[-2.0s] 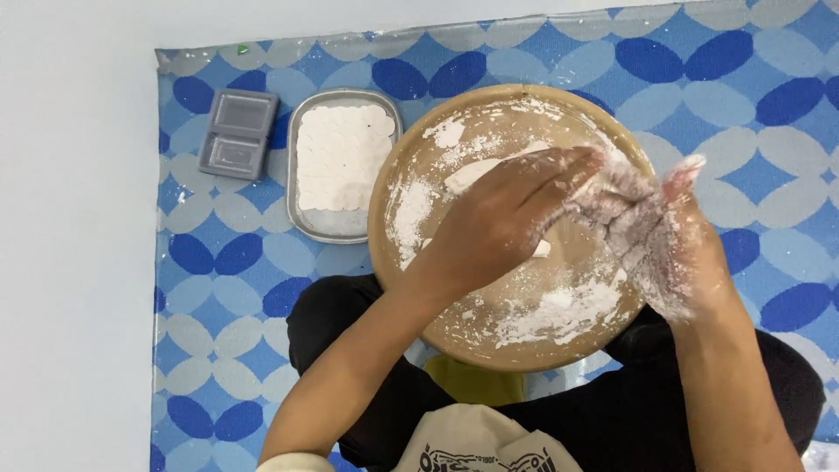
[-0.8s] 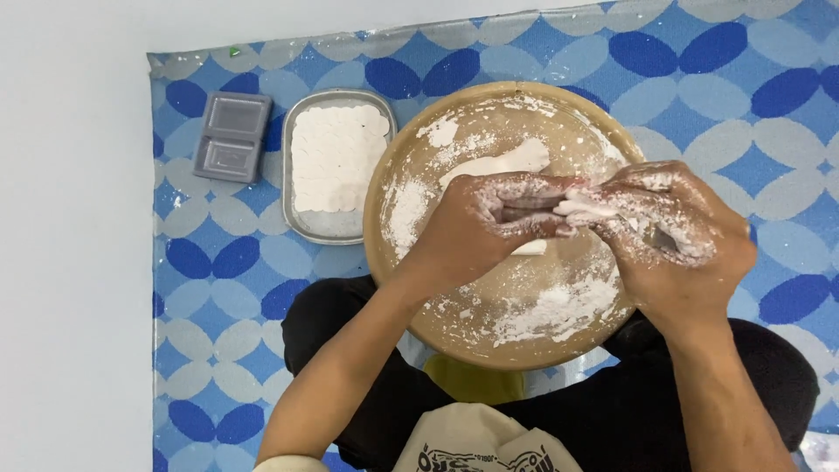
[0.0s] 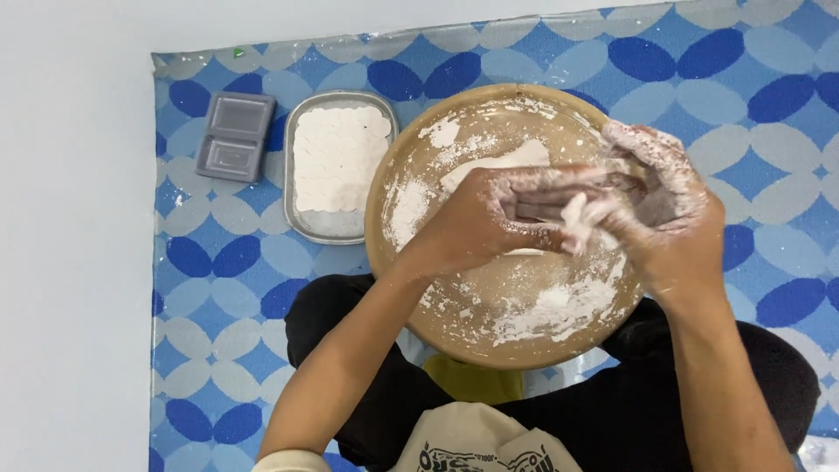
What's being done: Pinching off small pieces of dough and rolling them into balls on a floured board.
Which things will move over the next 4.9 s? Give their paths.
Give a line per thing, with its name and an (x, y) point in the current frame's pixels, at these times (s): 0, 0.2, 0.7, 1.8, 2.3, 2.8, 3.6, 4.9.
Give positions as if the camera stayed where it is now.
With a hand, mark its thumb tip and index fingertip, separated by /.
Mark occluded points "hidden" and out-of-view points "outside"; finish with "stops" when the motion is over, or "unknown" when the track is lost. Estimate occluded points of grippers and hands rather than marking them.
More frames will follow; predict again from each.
small white dough piece: (577, 218) (560, 187) (543, 213) (555, 163) (560, 199) (574, 192) (588, 184) (573, 203)
left hand: (570, 250)/(587, 172) (560, 215)/(565, 174) (558, 241)/(561, 151) (542, 188)/(545, 171) (554, 200)/(545, 141) (546, 209)/(551, 139) (530, 214)/(543, 171) (551, 223)/(565, 172)
right hand: (590, 214)/(619, 143) (600, 188)/(625, 132) (554, 247)/(559, 196) (545, 220)/(565, 168) (560, 217)/(567, 174) (575, 203)/(577, 187) (585, 203)/(616, 141) (602, 234)/(594, 173)

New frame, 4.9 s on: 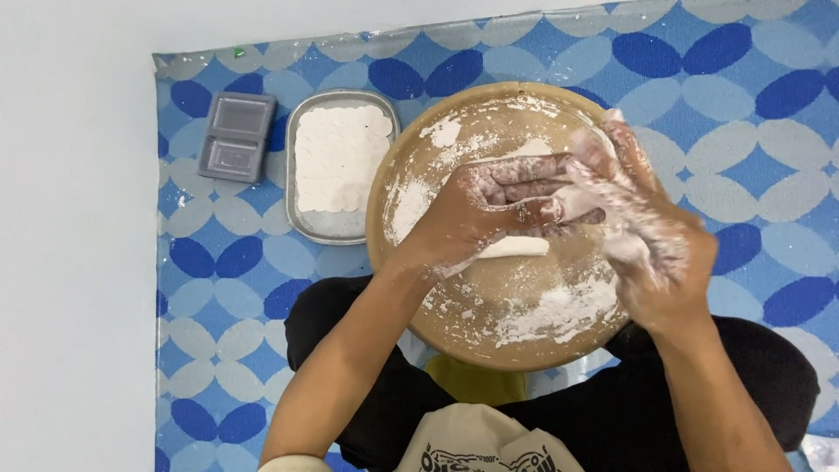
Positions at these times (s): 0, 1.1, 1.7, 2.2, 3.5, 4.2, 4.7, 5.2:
small white dough piece: (573, 202) (566, 197) (539, 180) (557, 205) (547, 200) (553, 215) (557, 202) (558, 192)
left hand: (551, 223)/(565, 171) (537, 223)/(548, 171) (543, 201)/(549, 178) (533, 213)/(546, 167) (538, 227)/(547, 179) (533, 227)/(538, 200) (544, 225)/(551, 189) (529, 195)/(516, 188)
right hand: (603, 233)/(594, 171) (579, 204)/(586, 176) (545, 230)/(553, 157) (577, 211)/(589, 179) (582, 219)/(588, 189) (556, 234)/(552, 198) (552, 242)/(555, 181) (555, 211)/(563, 170)

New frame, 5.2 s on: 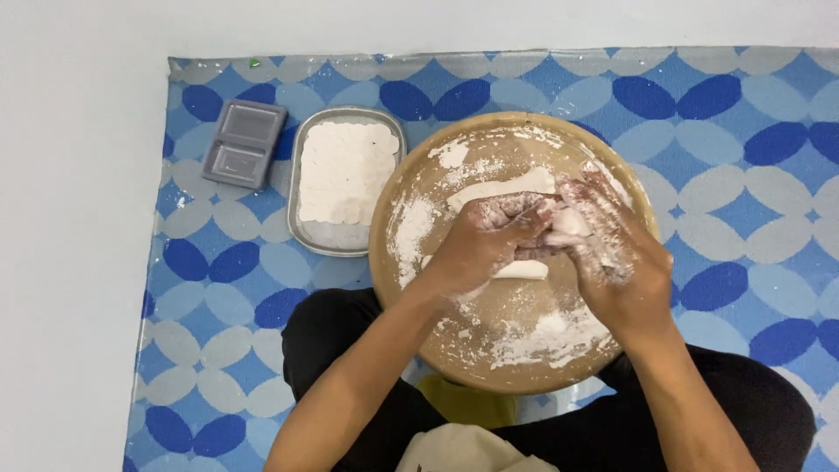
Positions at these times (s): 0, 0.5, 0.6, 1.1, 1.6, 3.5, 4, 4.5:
small white dough piece: (568, 224) (539, 213) (546, 214) (575, 206) hidden hidden hidden hidden
left hand: (544, 226)/(525, 217) (542, 240)/(548, 201) (541, 227)/(546, 199) (519, 239)/(536, 220) (557, 244)/(557, 217) (518, 200)/(554, 157) (483, 293)/(495, 205) (450, 181)/(555, 153)
right hand: (563, 242)/(575, 204) (569, 258)/(543, 198) (573, 247)/(565, 168) (583, 227)/(591, 187) (547, 267)/(546, 215) (464, 309)/(491, 183) (494, 255)/(533, 157) (531, 253)/(550, 169)

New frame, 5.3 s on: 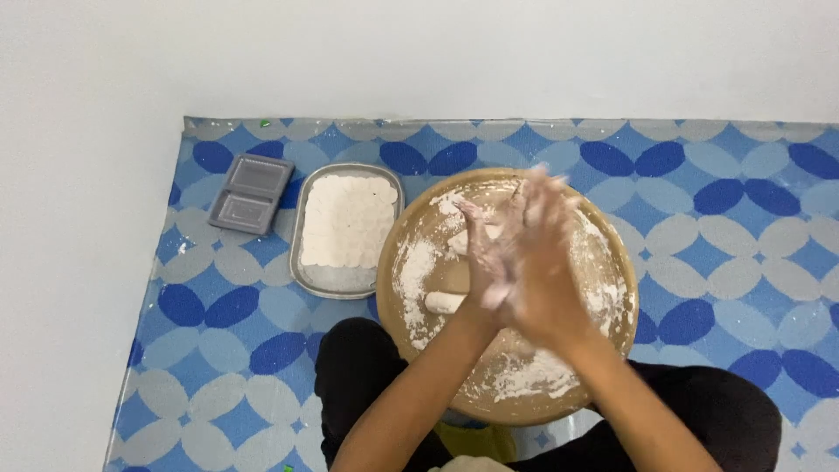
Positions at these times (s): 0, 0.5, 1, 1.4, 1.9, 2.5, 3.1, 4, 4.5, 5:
left hand: (495, 208)/(533, 205) (476, 201)/(551, 190) (545, 243)/(543, 198) (476, 219)/(526, 203) (479, 220)/(540, 208) (456, 209)/(531, 175) (469, 211)/(535, 193) (477, 215)/(545, 198) (505, 239)/(544, 167) (532, 240)/(524, 215)
right hand: (484, 283)/(504, 180) (529, 232)/(526, 185) (466, 263)/(504, 166) (474, 269)/(520, 191) (517, 272)/(545, 196) (505, 237)/(549, 165) (499, 291)/(523, 185) (547, 262)/(582, 201) (488, 239)/(532, 163) (486, 255)/(532, 170)

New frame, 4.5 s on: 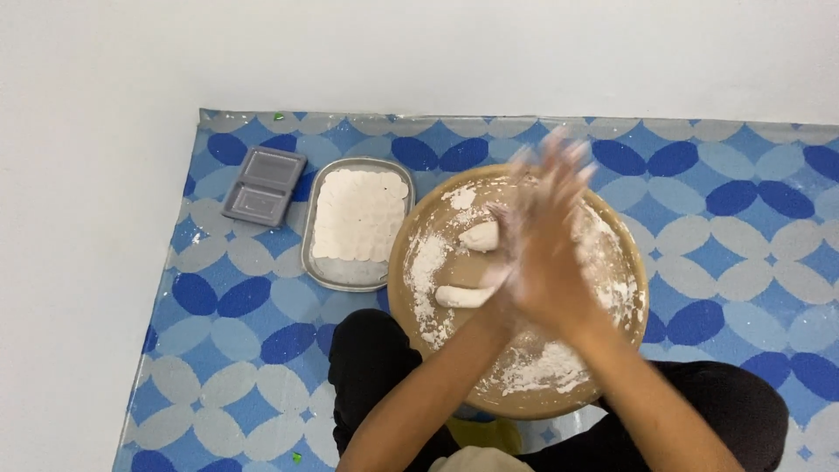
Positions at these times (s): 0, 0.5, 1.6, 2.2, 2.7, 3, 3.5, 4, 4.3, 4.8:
small white dough piece: hidden hidden (541, 274) hidden hidden hidden hidden hidden hidden (519, 264)
left hand: (508, 234)/(547, 165) (533, 239)/(526, 213) (473, 214)/(552, 203) (489, 212)/(550, 203) (453, 206)/(520, 189) (467, 228)/(482, 183) (484, 242)/(518, 219) (503, 223)/(552, 224) (505, 224)/(538, 176) (455, 204)/(536, 194)
right hand: (493, 231)/(537, 157) (489, 248)/(536, 165) (562, 210)/(554, 165) (493, 234)/(525, 163) (504, 207)/(516, 146) (474, 258)/(470, 191) (528, 237)/(516, 153) (500, 241)/(522, 173) (501, 263)/(538, 184) (531, 296)/(521, 231)

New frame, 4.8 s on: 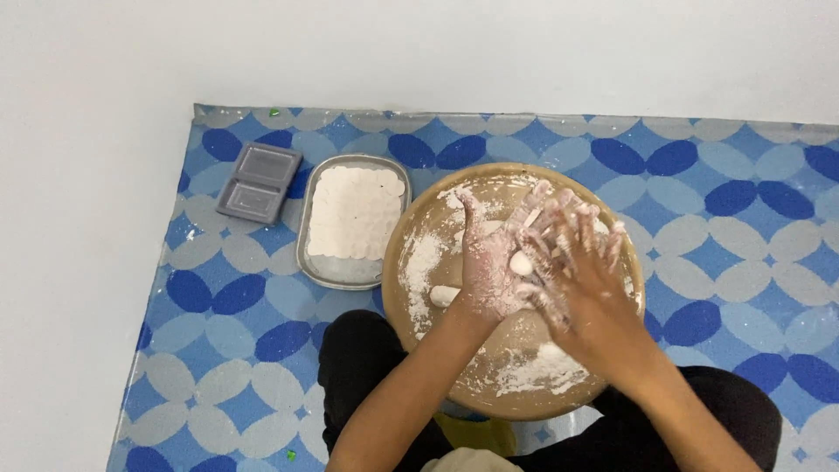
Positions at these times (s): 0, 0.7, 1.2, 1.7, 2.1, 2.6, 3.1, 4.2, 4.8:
small white dough piece: (522, 264) (553, 247) (572, 255) (585, 274) (574, 269) (557, 263) (558, 258) (556, 260) (559, 253)
left hand: (457, 202)/(541, 191) (555, 267)/(544, 236) (546, 265)/(540, 251) (541, 259)/(529, 237) (567, 285)/(560, 256) (549, 281)/(541, 252) (545, 276)/(539, 250) (549, 282)/(520, 221) (547, 272)/(527, 215)
right hand: (533, 300)/(523, 234) (571, 281)/(580, 243) (575, 268)/(579, 262) (562, 271)/(568, 255) (638, 226)/(572, 221) (568, 278)/(574, 260) (569, 278)/(574, 253) (567, 277)/(568, 240) (569, 274)/(582, 242)

